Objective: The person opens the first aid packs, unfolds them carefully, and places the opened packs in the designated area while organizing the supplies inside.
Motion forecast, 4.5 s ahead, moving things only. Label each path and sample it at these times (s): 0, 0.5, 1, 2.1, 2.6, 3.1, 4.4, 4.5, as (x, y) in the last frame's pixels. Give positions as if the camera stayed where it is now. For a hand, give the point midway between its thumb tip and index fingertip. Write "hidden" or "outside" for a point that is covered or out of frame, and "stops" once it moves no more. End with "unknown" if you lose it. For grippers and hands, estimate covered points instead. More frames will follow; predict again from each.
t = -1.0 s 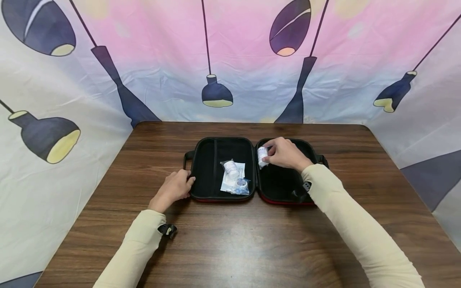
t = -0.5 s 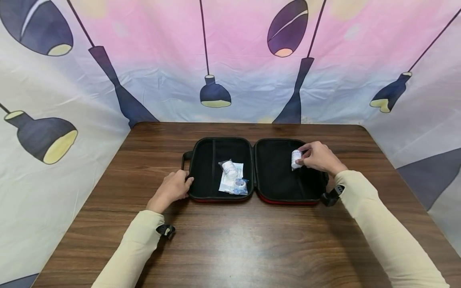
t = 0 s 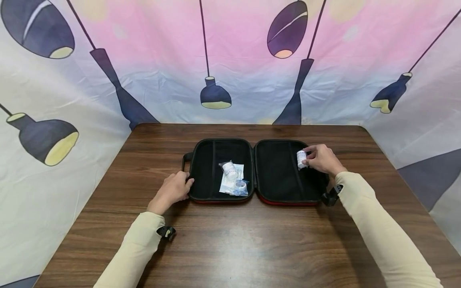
wrapped white bandage roll: (302, 159) (295, 158) (294, 158) (287, 158) stops
right hand: (299, 156) (293, 156) (291, 158) (286, 156) (264, 157) (239, 163) (228, 165) (230, 164)

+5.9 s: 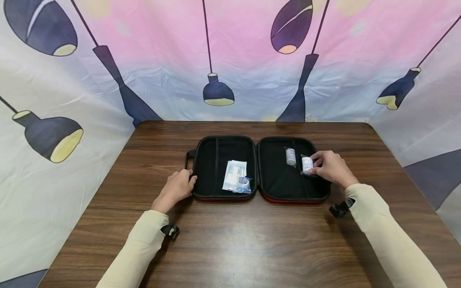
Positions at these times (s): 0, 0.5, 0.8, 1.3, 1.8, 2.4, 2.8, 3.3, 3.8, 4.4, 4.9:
wrapped white bandage roll: (308, 166) (301, 165) (298, 166) (303, 165) (295, 165) (307, 162) (302, 162) (294, 163) (289, 161) stops
right hand: (304, 165) (298, 165) (296, 166) (298, 164) (292, 164) (303, 160) (297, 161) (295, 161) (293, 158) (257, 167) (235, 181)

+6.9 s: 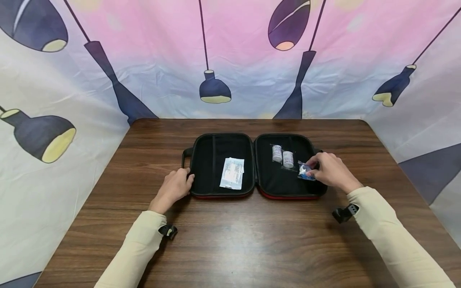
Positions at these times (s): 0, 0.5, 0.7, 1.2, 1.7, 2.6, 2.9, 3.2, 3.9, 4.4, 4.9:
tape roll in clear blue wrapper: (307, 171) (305, 172) (304, 172) (300, 173) (292, 174) stops
large white dressing packet: (232, 173) (232, 173) (232, 173) (232, 173) (232, 173) (232, 173) (232, 173) (232, 174) (234, 173) (233, 170) (215, 155)
left hand: (185, 172) (185, 172) (185, 172) (185, 173) (185, 172) (199, 163) (214, 167) (218, 171) (223, 173) (219, 167) (200, 150)
right hand: (301, 170) (302, 172) (300, 171) (300, 171) (295, 172) (313, 167) (315, 170) stops

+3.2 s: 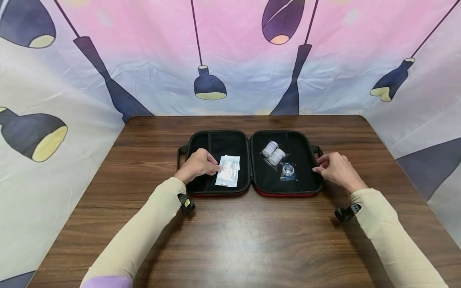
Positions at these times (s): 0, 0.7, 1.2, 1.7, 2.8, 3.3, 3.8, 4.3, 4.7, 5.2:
large white dressing packet: (228, 171) (229, 171) (227, 168) (209, 152) (212, 153) (217, 154) (219, 148) stops
left hand: (214, 168) (218, 171) (214, 165) (194, 148) (195, 151) (199, 147) (215, 152) (220, 160) stops

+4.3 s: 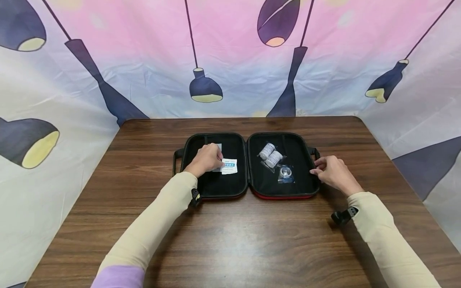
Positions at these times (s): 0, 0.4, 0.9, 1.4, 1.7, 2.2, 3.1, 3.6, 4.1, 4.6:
small wipe packet with blue label: (230, 165) (229, 165) (230, 169) (231, 169) (227, 163) (196, 163) (209, 170) (211, 170) (213, 175) (213, 175)
left hand: (217, 163) (217, 164) (218, 163) (220, 166) (214, 159) (184, 157) (194, 166) (199, 161) (218, 167) (219, 168)

